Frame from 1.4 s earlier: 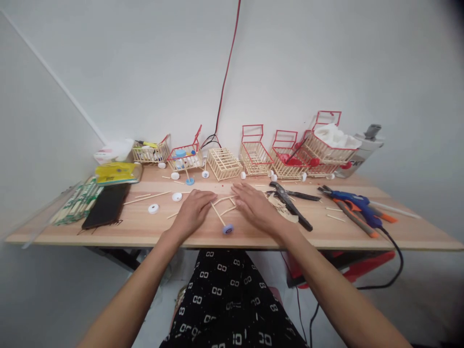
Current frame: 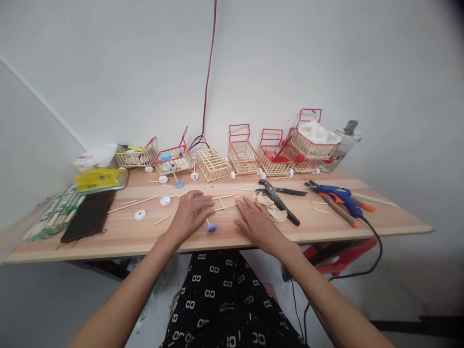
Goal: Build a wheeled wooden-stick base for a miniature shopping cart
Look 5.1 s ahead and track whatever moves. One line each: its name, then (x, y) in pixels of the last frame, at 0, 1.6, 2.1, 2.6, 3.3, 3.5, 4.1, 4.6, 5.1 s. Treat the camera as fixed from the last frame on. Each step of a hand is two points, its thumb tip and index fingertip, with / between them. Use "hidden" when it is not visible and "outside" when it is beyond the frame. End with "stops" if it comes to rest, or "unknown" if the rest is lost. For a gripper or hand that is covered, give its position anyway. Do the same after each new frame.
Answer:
stick axle with two light-blue wheels: (173, 172) (173, 172) (173, 172) (173, 172) (176, 172) (183, 174) (186, 194) (217, 191) (235, 200)
left hand: (214, 211)/(216, 204) (143, 212)/(140, 204) (167, 228)/(169, 212) (207, 238)/(207, 265) (178, 174)/(175, 174) (184, 178)/(182, 175) (182, 189)/(189, 191) (214, 184)/(216, 187) (230, 193)/(228, 199)

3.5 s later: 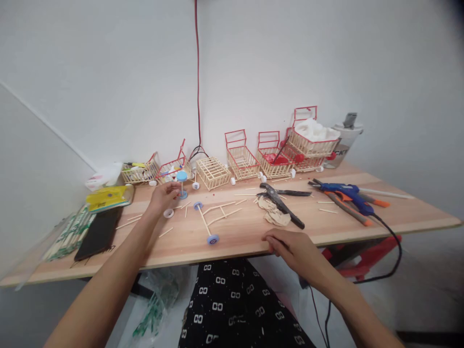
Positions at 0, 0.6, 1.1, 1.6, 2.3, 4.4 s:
wooden-stick base frame with blue wheels: (215, 216) (215, 216) (215, 216) (215, 216) (223, 213) (214, 173)
stick axle with two light-blue wheels: (183, 186) (187, 205) (216, 200) (236, 208) (238, 209) (303, 203)
left hand: (184, 190)/(183, 187) (184, 200)/(190, 201) (212, 194)/(216, 196) (230, 201)/(229, 206) (229, 198)/(237, 198) (207, 172)/(205, 180)
right hand: (270, 237)/(269, 250) (266, 237)/(264, 247) (265, 227)/(262, 236) (264, 214)/(259, 220) (253, 203)/(254, 211) (312, 208)/(319, 212)

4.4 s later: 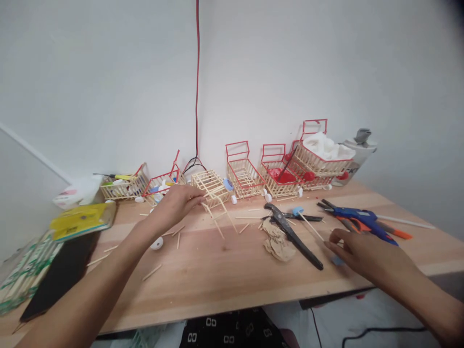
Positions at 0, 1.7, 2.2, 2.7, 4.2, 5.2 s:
wooden-stick base frame with blue wheels: (215, 203) (210, 176) (210, 176) (209, 176) (206, 178) (198, 211)
stick axle with two light-blue wheels: (315, 232) (303, 231) stops
plain wooden-stick basket: (210, 187) (210, 187) (210, 187) (210, 187) (209, 187) (205, 220)
left hand: (206, 198)/(203, 206) (208, 168)/(205, 163) (207, 167)/(204, 163) (208, 165)/(205, 161) (204, 189)/(193, 180) (189, 231)/(184, 211)
right hand: (328, 241)/(336, 245) (225, 205)/(219, 185) (215, 214)/(212, 193) (215, 215)/(211, 193) (217, 218)/(209, 196) (214, 275)/(199, 247)

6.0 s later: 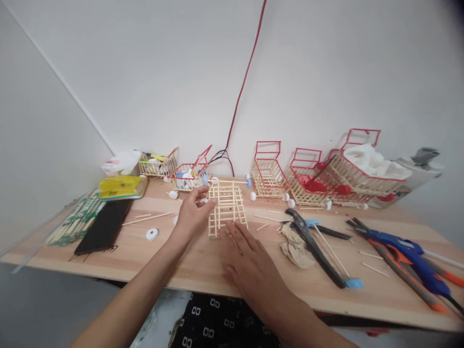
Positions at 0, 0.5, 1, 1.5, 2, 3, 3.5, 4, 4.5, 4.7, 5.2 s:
stick axle with two light-blue wheels: (331, 252) (331, 252) (331, 252) (331, 252) (331, 252) (344, 245) (350, 242) (361, 229) (232, 222) stops
left hand: (215, 198)/(209, 190) (216, 228)/(225, 222) (220, 236)/(229, 227) (220, 237)/(228, 229) (223, 241)/(231, 233) (221, 240)/(229, 233) (221, 239)/(227, 233) (220, 239)/(222, 237) (220, 239)/(219, 239) (218, 239)/(219, 239) (204, 195)/(206, 185)
right hand: (233, 260)/(221, 231) (243, 252)/(229, 230) (264, 242)/(257, 222) (241, 209)/(238, 205) (257, 215)/(253, 205) unknown

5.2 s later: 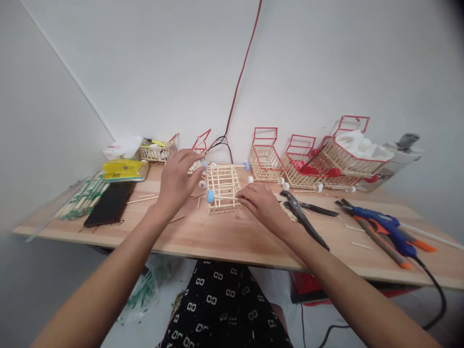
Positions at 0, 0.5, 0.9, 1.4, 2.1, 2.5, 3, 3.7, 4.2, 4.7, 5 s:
wooden-stick base frame with blue wheels: (225, 180) (227, 178) (233, 175) (252, 193) (247, 241) (247, 240) (244, 217) (241, 230) (244, 231) (241, 224) (241, 224)
stick axle with two light-blue wheels: (228, 197) (227, 201) (236, 209) (254, 228) (248, 224) (262, 216) (290, 207) (251, 206) (249, 203) stops
left hand: (205, 169)/(207, 161) (219, 167)/(221, 169) (228, 163)/(225, 166) (248, 189)/(246, 192) (235, 252)/(242, 248) (233, 249)/(242, 246) (233, 217)/(237, 216) (230, 242)/(235, 237) (233, 246)/(239, 244) (227, 239)/(235, 236) (230, 239)/(237, 237)
right hand: (239, 200)/(237, 201) (238, 200)/(236, 201) (249, 209)/(248, 211) (264, 227)/(260, 219) (256, 222)/(252, 218) (273, 216)/(267, 212) (301, 208)/(297, 210) (264, 208)/(259, 210) (260, 206)/(256, 207) stops

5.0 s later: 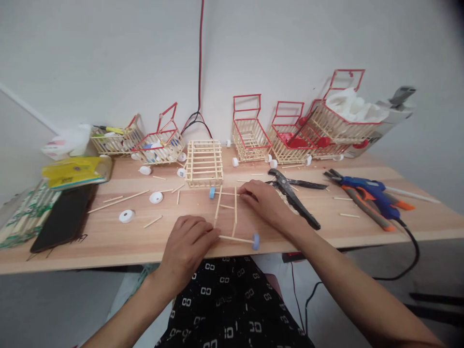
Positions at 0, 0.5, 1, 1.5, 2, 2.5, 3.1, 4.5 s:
left hand: (214, 238)/(222, 234) (218, 241)/(225, 236) (218, 246)/(226, 243) (222, 247)/(228, 237) (229, 263)/(246, 250) unknown
right hand: (244, 195)/(240, 198) (244, 193)/(240, 196) (243, 192)/(239, 195) (240, 195)/(236, 196) (240, 196)/(237, 195) (243, 199)/(238, 196) (242, 195)/(236, 193) (261, 182)/(252, 174)

